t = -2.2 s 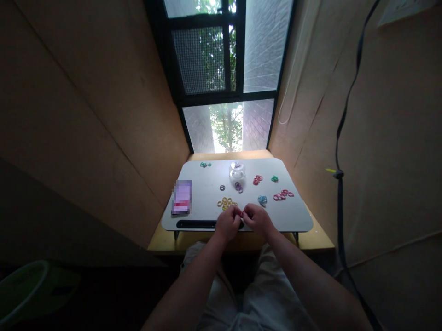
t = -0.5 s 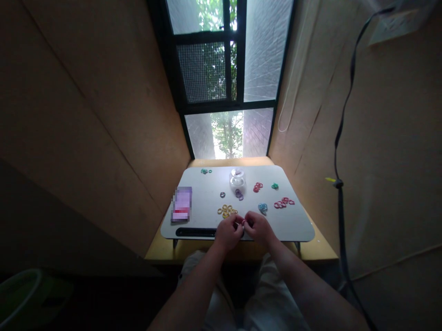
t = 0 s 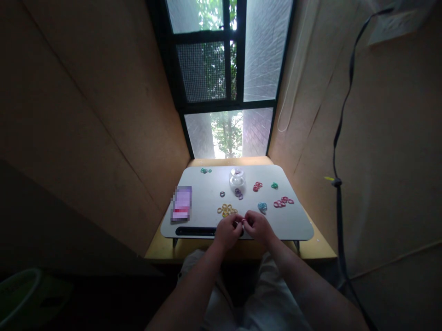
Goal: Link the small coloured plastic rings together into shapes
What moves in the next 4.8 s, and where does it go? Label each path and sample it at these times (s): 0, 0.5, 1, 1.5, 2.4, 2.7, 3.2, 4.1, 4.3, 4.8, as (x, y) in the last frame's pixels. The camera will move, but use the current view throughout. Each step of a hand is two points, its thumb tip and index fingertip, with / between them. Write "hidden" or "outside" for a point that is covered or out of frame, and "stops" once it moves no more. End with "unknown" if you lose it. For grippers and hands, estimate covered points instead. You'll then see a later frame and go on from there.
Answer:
left hand: (241, 223)/(244, 222) (240, 221)/(241, 222) (240, 221)/(241, 221) (241, 221)/(242, 222) (240, 221)/(240, 221) (241, 220)/(241, 221) (239, 218)/(240, 222) (245, 228)/(237, 231) (245, 232)/(236, 233) (247, 232)/(235, 235)

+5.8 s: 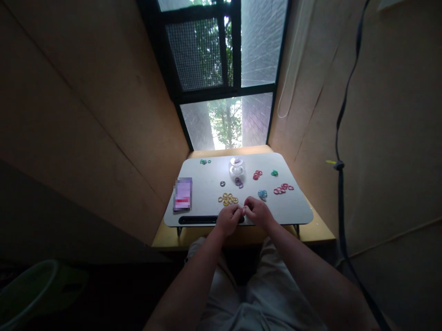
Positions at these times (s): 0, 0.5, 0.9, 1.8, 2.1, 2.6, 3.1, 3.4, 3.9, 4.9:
left hand: (241, 210)/(244, 216) (241, 204)/(245, 206) (243, 205)/(244, 205) (242, 205)/(241, 206) (241, 204)/(241, 204) (242, 206)/(242, 207) stops

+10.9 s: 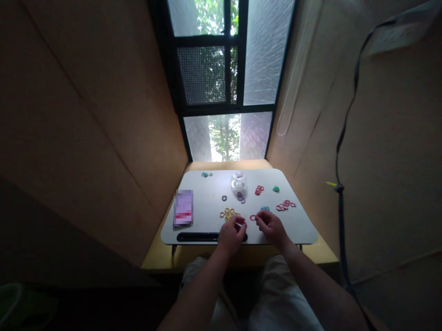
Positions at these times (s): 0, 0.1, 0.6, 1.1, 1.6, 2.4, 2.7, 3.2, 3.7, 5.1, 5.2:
pink plastic ring: (253, 218) (262, 214) (287, 204) hidden hidden hidden hidden hidden hidden hidden hidden
left hand: (245, 224)/(245, 223) (246, 224)/(245, 223) (246, 225)/(245, 225) (246, 225)/(245, 226) (246, 225)/(245, 227) (245, 229)/(245, 228) (245, 230)/(246, 230) (246, 230)/(246, 230) (242, 229)/(243, 228) (198, 176)/(200, 172) (198, 176)/(199, 172)
right hand: (255, 217)/(257, 222) (265, 214)/(267, 218) (286, 203)/(289, 210) (293, 211)/(294, 211) (277, 205)/(280, 200) (267, 218)/(270, 222) (253, 222)/(259, 231) (252, 227)/(260, 234) (250, 218)/(257, 225) stops

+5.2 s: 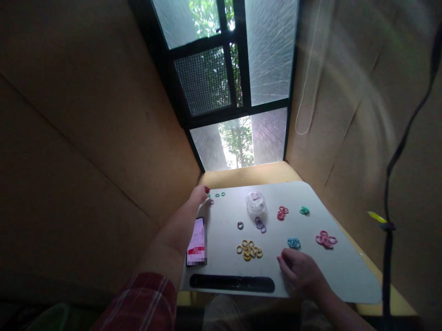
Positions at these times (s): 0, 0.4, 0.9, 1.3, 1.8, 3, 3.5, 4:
teal plastic ring: hidden hidden hidden (281, 278) (277, 273) (275, 265) stops
left hand: (209, 197)/(210, 192) (210, 191)/(207, 189) (229, 210)/(227, 207) (280, 283)/(278, 277) (272, 270)/(274, 265) (271, 263)/(270, 264) (272, 261)/(270, 261) (274, 262)/(273, 264)
right hand: (279, 257)/(287, 268) (280, 257)/(287, 267) (280, 256)/(287, 266) (280, 258)/(287, 267) (279, 270)/(279, 272) (279, 262)/(280, 265) stops

